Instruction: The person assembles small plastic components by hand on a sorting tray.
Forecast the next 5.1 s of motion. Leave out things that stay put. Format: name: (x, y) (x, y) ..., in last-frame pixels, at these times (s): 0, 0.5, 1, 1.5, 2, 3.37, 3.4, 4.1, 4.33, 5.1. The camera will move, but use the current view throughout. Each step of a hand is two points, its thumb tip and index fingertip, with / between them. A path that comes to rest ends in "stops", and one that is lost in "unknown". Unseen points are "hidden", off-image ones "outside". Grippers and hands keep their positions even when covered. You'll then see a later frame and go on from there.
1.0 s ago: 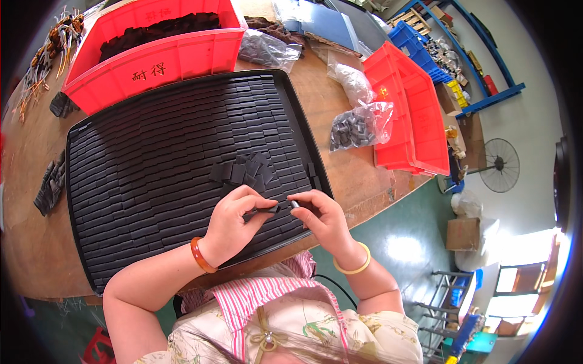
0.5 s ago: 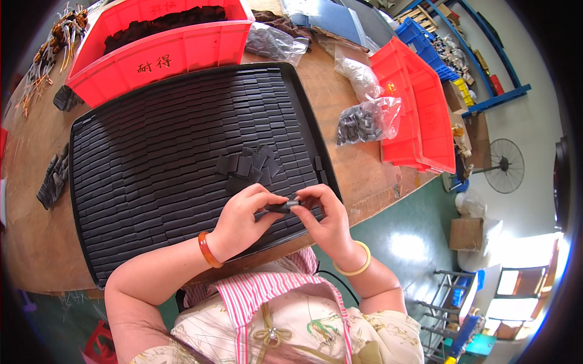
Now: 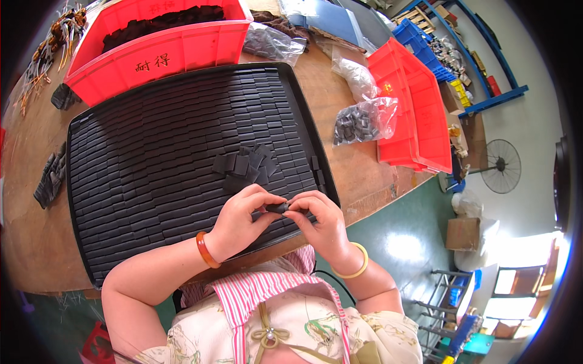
black rectangular plastic sleeve: (277, 208) (283, 210) (322, 201) (326, 149) (315, 148) hidden hidden hidden hidden hidden
black rectangular plastic sleeve: hidden hidden hidden hidden hidden (267, 169) (268, 170) (266, 184) (260, 195) (260, 196)
left hand: (277, 217)/(282, 200) (277, 218)/(286, 201) (281, 221)/(289, 209) (276, 213)/(286, 195) (273, 209)/(284, 204) (267, 202)/(277, 194) (265, 199)/(274, 190) (259, 194)/(271, 167) (265, 201)/(267, 181) (270, 196)/(275, 185)
right hand: (288, 214)/(294, 207) (289, 214)/(291, 208) (303, 208)/(306, 198) (319, 155)/(323, 150) (322, 148)/(320, 142) (272, 168)/(277, 160) (273, 167)/(278, 163) (269, 191)/(271, 179) (391, 125)/(393, 122) (359, 129)/(362, 114)

